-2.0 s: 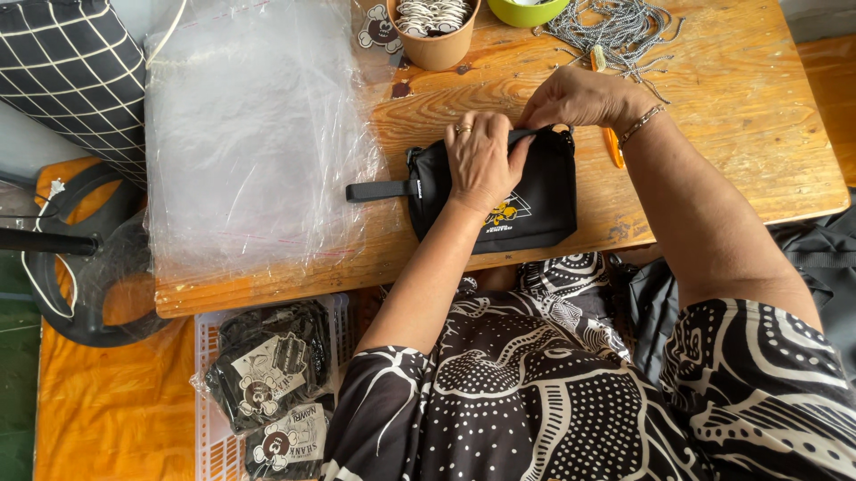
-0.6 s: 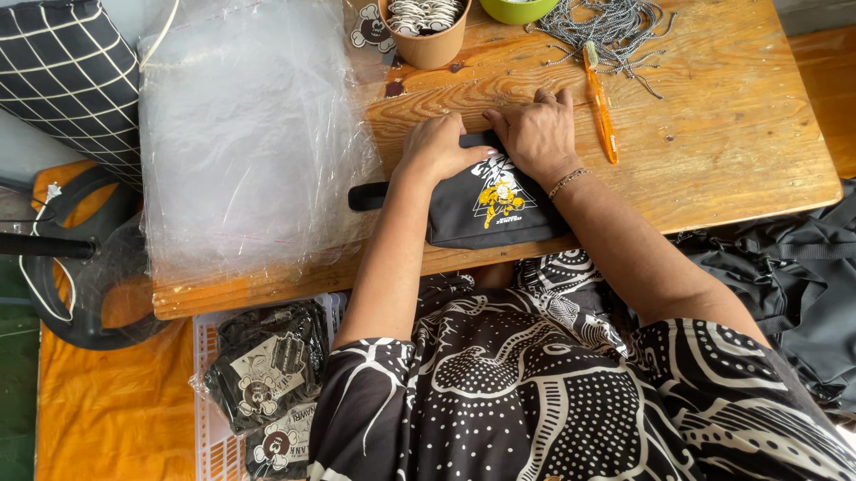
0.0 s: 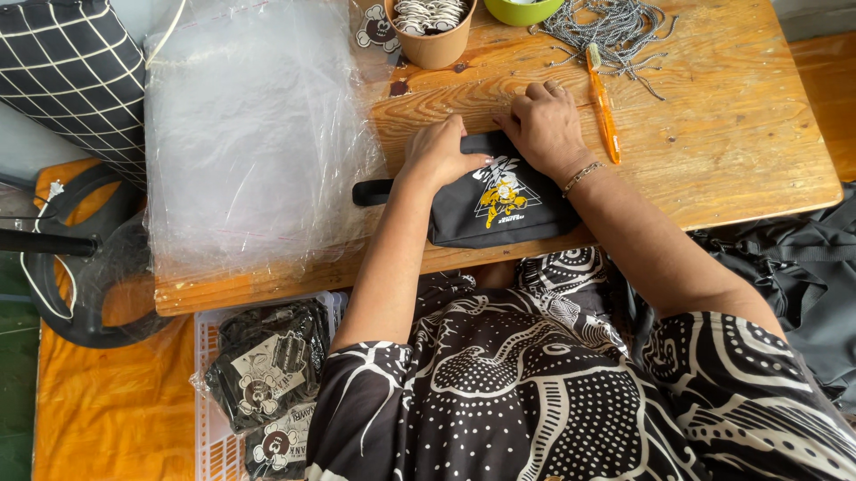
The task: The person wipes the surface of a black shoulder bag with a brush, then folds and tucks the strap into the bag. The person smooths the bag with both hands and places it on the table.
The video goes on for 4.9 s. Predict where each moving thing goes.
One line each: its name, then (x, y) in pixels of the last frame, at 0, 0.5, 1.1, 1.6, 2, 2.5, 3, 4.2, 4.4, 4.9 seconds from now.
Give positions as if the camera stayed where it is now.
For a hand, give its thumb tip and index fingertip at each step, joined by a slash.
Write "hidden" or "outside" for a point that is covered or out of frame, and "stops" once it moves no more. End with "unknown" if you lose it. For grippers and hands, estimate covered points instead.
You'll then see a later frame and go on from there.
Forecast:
black zip pouch with printed graphic and wrist strap: (498, 190) (497, 188) (491, 172) (491, 171) (492, 175) (494, 175) (492, 176) (494, 170) stops
left hand: (489, 160)/(462, 138) (492, 152)/(454, 133) (482, 136)/(450, 128) (482, 135)/(448, 129) (489, 146)/(449, 130) (486, 147)/(447, 127) (479, 143)/(452, 122) (500, 175)/(490, 127) (498, 171)/(486, 126) (483, 162)/(479, 118)
right hand: (495, 117)/(523, 117) (490, 116)/(524, 129) (490, 101)/(508, 105) (481, 95)/(512, 112) (475, 103)/(496, 115) (478, 105)/(504, 108) (485, 102)/(502, 98) (446, 177)/(471, 128) (468, 164)/(491, 120) (484, 163)/(501, 117)

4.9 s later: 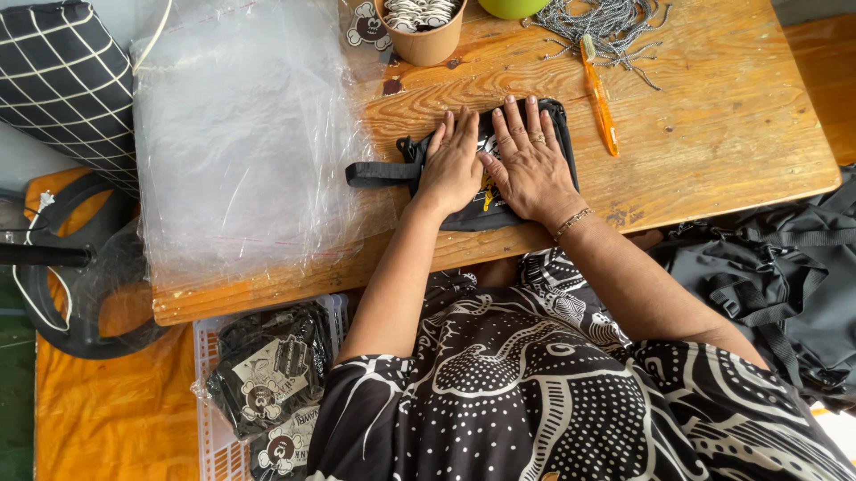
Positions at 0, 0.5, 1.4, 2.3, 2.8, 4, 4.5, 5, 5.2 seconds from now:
left hand: (479, 158)/(474, 114) (442, 134)/(415, 131) (421, 112)/(416, 109) (514, 158)/(482, 121) (500, 153)/(469, 108) (487, 147)/(455, 105) (488, 147)/(455, 104) (494, 152)/(470, 112) (490, 163)/(475, 117)
right hand: (481, 159)/(496, 112) (479, 165)/(495, 112) (471, 162)/(497, 105) (491, 165)/(497, 113) (475, 188)/(474, 139) (466, 190)/(464, 140) (492, 165)/(499, 112) (495, 156)/(519, 111) (451, 177)/(452, 136)

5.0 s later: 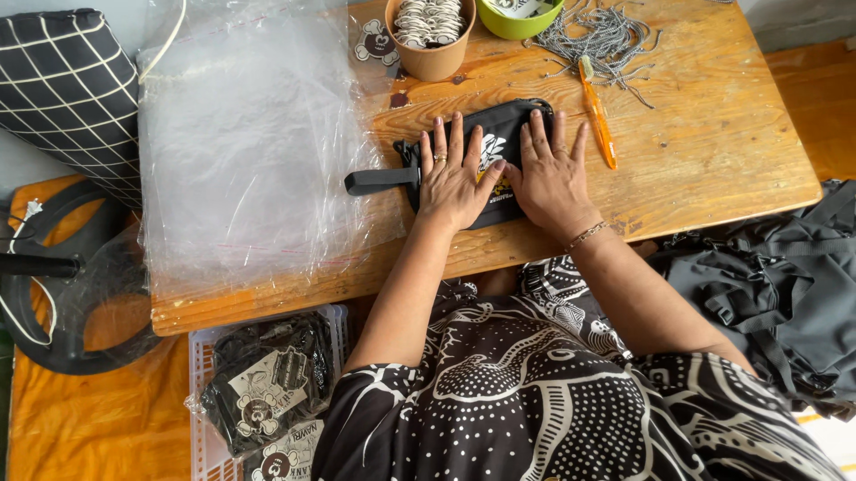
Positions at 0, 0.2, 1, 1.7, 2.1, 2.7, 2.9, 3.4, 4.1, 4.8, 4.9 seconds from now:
left hand: (502, 164)/(477, 126) (496, 174)/(481, 131) (491, 169)/(479, 130) (482, 173)/(468, 132) (542, 149)/(503, 116) (532, 158)/(490, 127) (514, 166)/(466, 130) (520, 162)/(485, 127) (504, 157)/(456, 120) (516, 165)/(480, 125) (515, 163)/(481, 128)
right hand: (501, 168)/(524, 126) (460, 187)/(460, 148) (477, 167)/(480, 125) (488, 170)/(495, 124) (488, 182)/(496, 126) (491, 175)/(499, 125) (484, 174)/(498, 124) (492, 175)/(498, 126) (487, 171)/(499, 124) (510, 139)/(553, 99) (520, 140)/(565, 93)

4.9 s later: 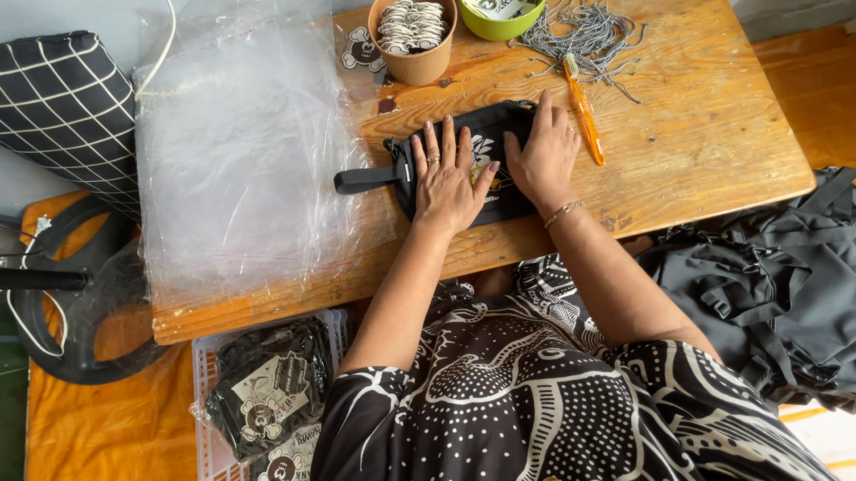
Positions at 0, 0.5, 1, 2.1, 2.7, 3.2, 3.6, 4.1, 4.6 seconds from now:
black zip pouch with printed graphic and wrist strap: (475, 166) (482, 168) (464, 91) (464, 150) (468, 148) (466, 147) (462, 144) stops
left hand: (498, 162)/(465, 129) (457, 148)/(430, 102) (448, 145)/(441, 133) (461, 159)/(427, 128) (455, 163)/(420, 128) (448, 160)/(421, 132) (527, 160)/(503, 134) (447, 140)/(412, 113) (464, 167)/(418, 137)
right hand: (506, 139)/(548, 90) (537, 126)/(537, 105) (570, 120)/(568, 105) (473, 143)/(510, 102) (488, 130)/(503, 88) (490, 189)/(502, 153) (497, 193)/(500, 147) (486, 191)/(501, 152) (460, 172)/(451, 152)

